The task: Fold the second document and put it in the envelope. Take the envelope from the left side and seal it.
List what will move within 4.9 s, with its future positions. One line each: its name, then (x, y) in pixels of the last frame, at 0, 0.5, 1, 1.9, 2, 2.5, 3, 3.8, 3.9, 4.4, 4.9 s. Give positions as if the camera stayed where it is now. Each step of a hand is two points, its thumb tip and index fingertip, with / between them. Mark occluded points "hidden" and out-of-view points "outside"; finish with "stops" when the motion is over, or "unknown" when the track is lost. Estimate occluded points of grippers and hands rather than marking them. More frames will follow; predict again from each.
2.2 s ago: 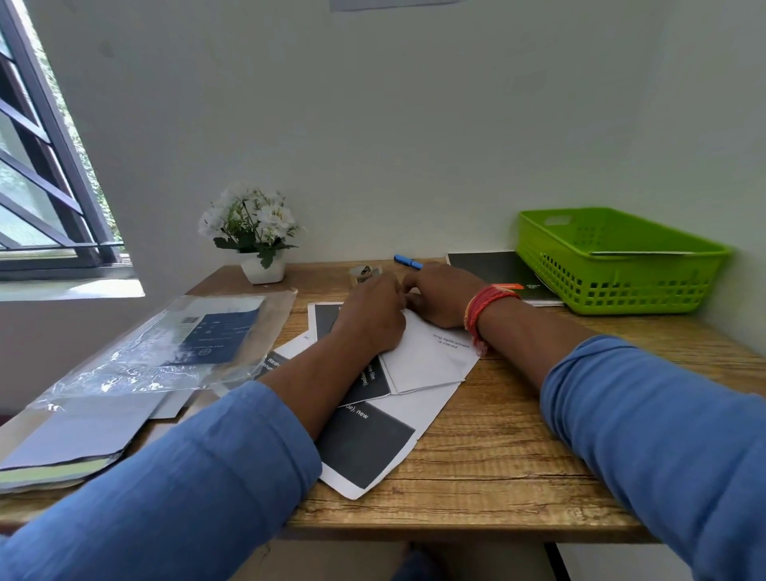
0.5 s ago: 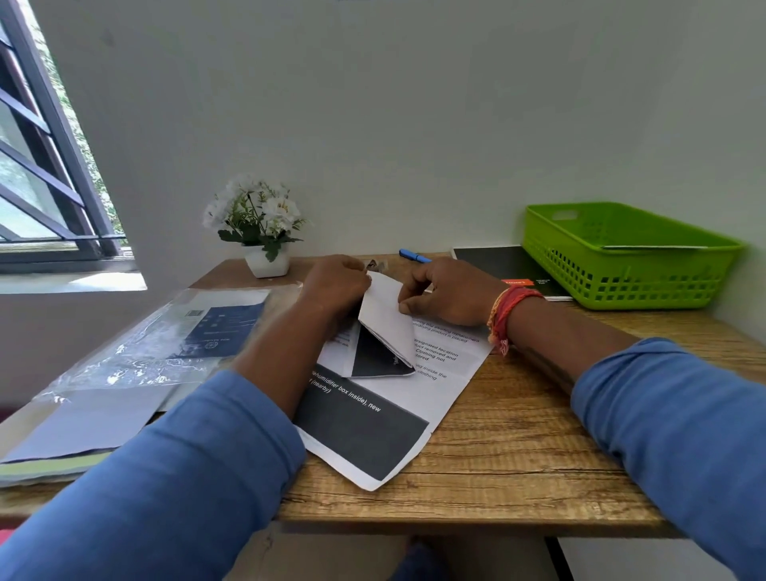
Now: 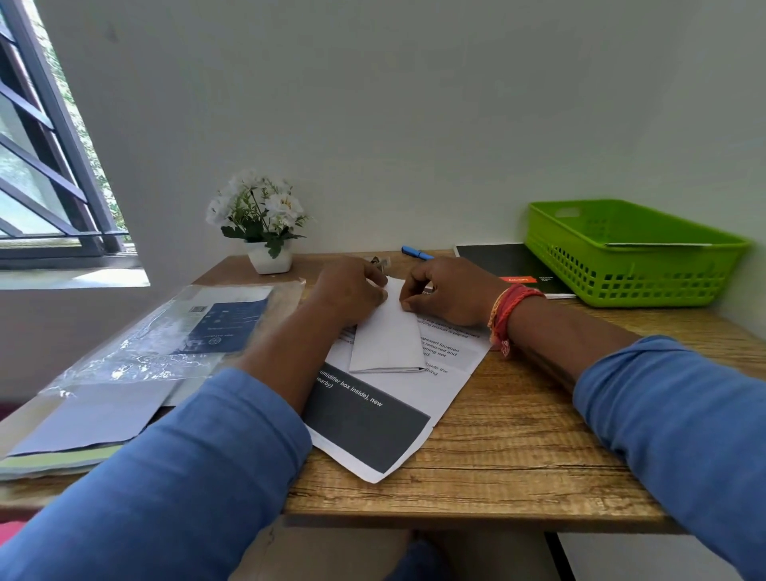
long white envelope: (101, 412) (101, 412) (101, 412) (101, 412) (101, 412) (101, 412) (101, 412) (101, 412) (101, 412) (70, 401) (52, 428)
left hand: (384, 288)/(383, 279) (384, 294)/(405, 283) (383, 295)/(403, 283) (383, 295)/(402, 284) (383, 294)/(401, 286) (383, 293)/(399, 286) (385, 295)/(401, 287) (382, 290)/(399, 287) (379, 278)/(396, 277) (198, 349)/(221, 354) outside/(18, 446)
right hand: (404, 302)/(401, 301) (401, 303)/(415, 299) (409, 348)/(423, 329) (434, 291)/(404, 299) (436, 292)/(403, 294) (408, 290)/(411, 288) (417, 349)/(398, 290) (424, 291)/(407, 285) (427, 281)/(413, 280) (229, 365)/(217, 361) outside/(21, 490)

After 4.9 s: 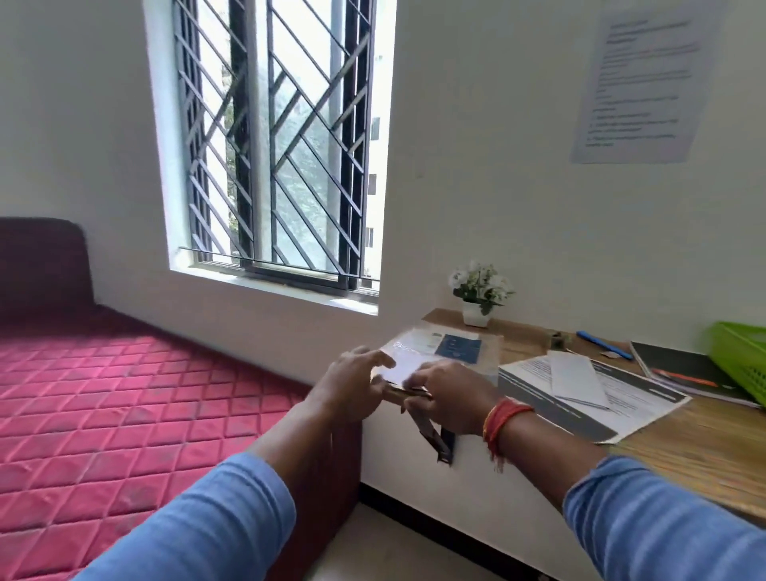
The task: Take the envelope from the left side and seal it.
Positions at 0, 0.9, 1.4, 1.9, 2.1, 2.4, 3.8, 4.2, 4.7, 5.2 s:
folded white printed document: (576, 379) (576, 379) (576, 379) (576, 379) (589, 381) (579, 380) (630, 339) (625, 333) (616, 334) (600, 348)
long white envelope: (403, 367) (462, 336) (511, 345) (491, 361) (490, 360) (496, 358) (507, 357) stops
left hand: (381, 381)/(395, 368) (480, 229)/(480, 243) (580, 315)/(570, 294) (564, 358)/(573, 362) (568, 356)/(578, 357) (598, 365)/(583, 366) (603, 381)/(586, 369) (602, 383)/(580, 361) (605, 381)/(583, 358) (604, 378)/(588, 336)
right hand: (403, 397)/(402, 386) (509, 233)/(503, 223) (601, 339)/(602, 342) (589, 345)/(594, 349) (575, 354)/(579, 351) (597, 345)/(587, 337) (659, 328)/(648, 304) (620, 338)/(614, 330) (613, 340)/(608, 328) (602, 335)/(597, 342)

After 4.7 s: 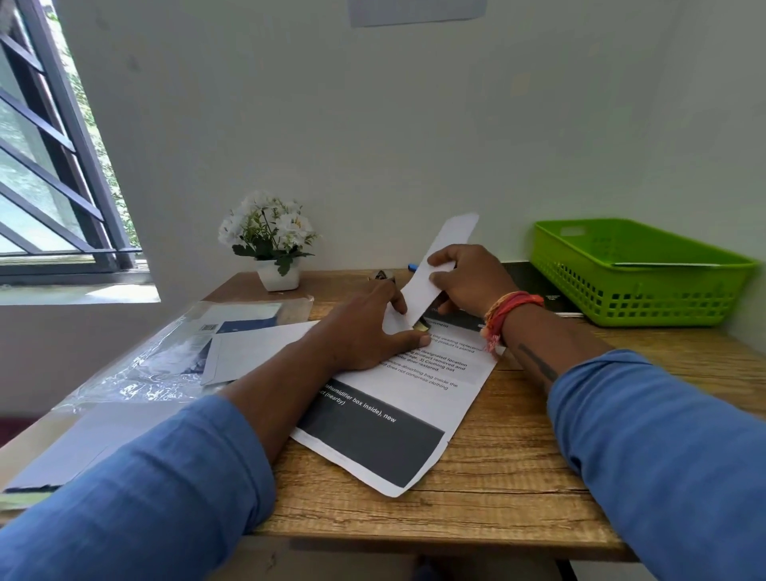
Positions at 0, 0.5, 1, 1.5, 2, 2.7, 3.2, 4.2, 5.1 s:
folded white printed document: (431, 273) (413, 300) (414, 304) (408, 313) (404, 313) hidden hidden hidden hidden
long white envelope: (308, 337) (307, 337) (305, 338) (307, 336) (307, 338) (313, 338) (313, 338) (318, 346) (343, 286)
small clear tape roll: (382, 278) (382, 278) (382, 278) (382, 278) (382, 278) (382, 278) (382, 278) (405, 300) hidden
left hand: (430, 338)/(404, 310) (428, 334)/(407, 278) (427, 332)/(404, 270) (428, 332)/(406, 270) (427, 334)/(412, 270) (398, 315)/(407, 316) (391, 312)/(406, 310) (402, 296)/(395, 296) (404, 241)/(399, 242)
right hand: (437, 275)/(430, 260) (423, 272)/(420, 282) (442, 286)/(441, 295) (416, 304)/(426, 310) (416, 313)/(418, 313) (419, 301)/(423, 315) (404, 322)/(427, 319) (404, 308)/(432, 322) (427, 248)/(434, 252)

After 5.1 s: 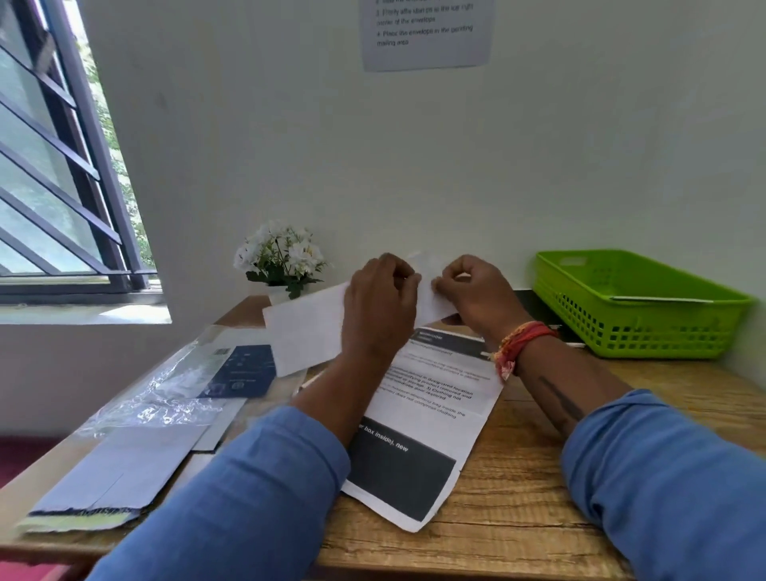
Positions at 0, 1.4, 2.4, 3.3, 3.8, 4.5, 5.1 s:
long white envelope: (353, 315) (394, 357) (411, 351) stops
small clear tape roll: hidden (439, 306) (434, 304) (416, 293) (421, 289) (436, 309) (436, 309)
small postage stamp: hidden (422, 316) (422, 316) (422, 316) (422, 316) (446, 317) (466, 318)
left hand: (412, 273)/(407, 274) (372, 339)/(375, 328) (409, 318)/(403, 325) (403, 291)/(405, 290) (408, 292)/(412, 290) (410, 300)/(417, 296) (453, 348)/(455, 335)
right hand: (433, 279)/(440, 284) (405, 353)/(388, 335) (437, 302)/(443, 284) (416, 300)/(417, 301) (423, 293)/(425, 298) (436, 281)/(439, 300) (469, 314)/(470, 312)

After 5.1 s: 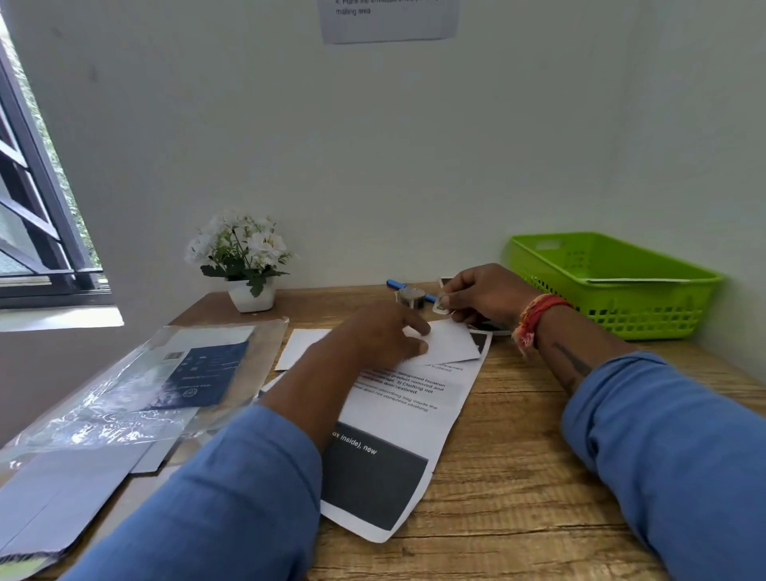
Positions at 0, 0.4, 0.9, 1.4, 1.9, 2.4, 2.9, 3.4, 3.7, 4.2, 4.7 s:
long white envelope: (381, 346) (371, 357) (369, 358) (368, 359) (367, 357) (366, 357) (367, 358) (367, 357) (367, 356) (386, 327) (413, 293)
small postage stamp: (440, 307) (430, 328) (435, 335) (434, 337) (439, 338) (438, 337) (432, 339) (434, 337) (435, 336) (448, 296) (478, 263)
left hand: (427, 340)/(430, 325) (428, 343)/(419, 330) (423, 344)/(426, 332) (423, 344)/(425, 333) (422, 337)/(437, 327) (423, 338)/(436, 330) (423, 338)/(436, 328) (419, 337)/(422, 327) (421, 331)/(408, 329) (379, 293)/(365, 266) (320, 284)/(325, 282)
right hand: (444, 303)/(444, 301) (432, 324)/(432, 323) (435, 329)/(436, 328) (432, 336)/(430, 329) (435, 343)/(451, 331) (433, 327)/(461, 329) (423, 341)/(456, 335) (435, 330)/(461, 331) (432, 331)/(457, 331) (445, 292)/(450, 284) (476, 250)/(478, 253)

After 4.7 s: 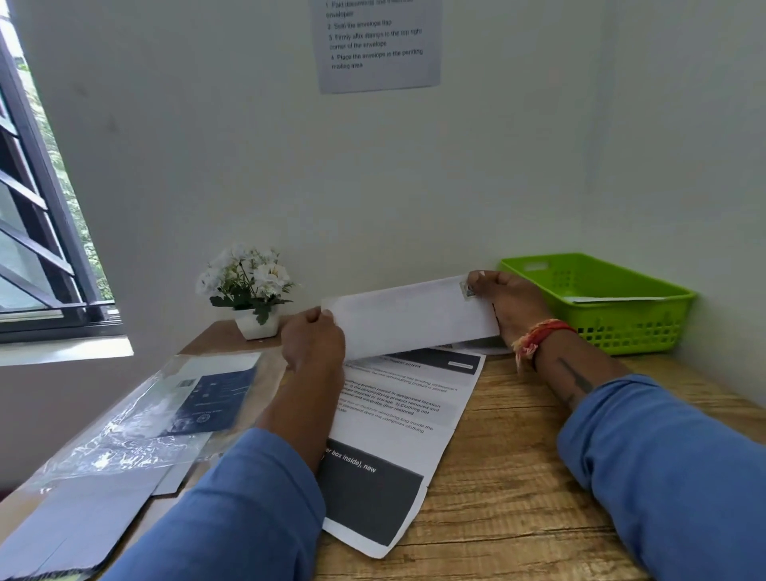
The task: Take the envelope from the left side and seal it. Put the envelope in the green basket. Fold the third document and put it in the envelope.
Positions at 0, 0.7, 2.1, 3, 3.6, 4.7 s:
long white envelope: (409, 317) (437, 271) hidden (618, 299) stops
printed sheet with dark bands: (381, 424) (381, 424) (381, 424) (381, 421) (399, 346) (367, 405)
small postage stamp: (468, 287) (459, 208) hidden hidden hidden hidden
left hand: (322, 311)/(326, 309) (400, 318)/(391, 307) (419, 343)/(415, 345) (408, 355)/(379, 332) (378, 272)/(369, 265) (354, 323)/(353, 318)
right hand: (466, 275)/(468, 278) (439, 296)/(435, 292) (577, 299)/(547, 281) (420, 346)/(428, 342) (460, 302)/(460, 305) (397, 369)/(401, 366)

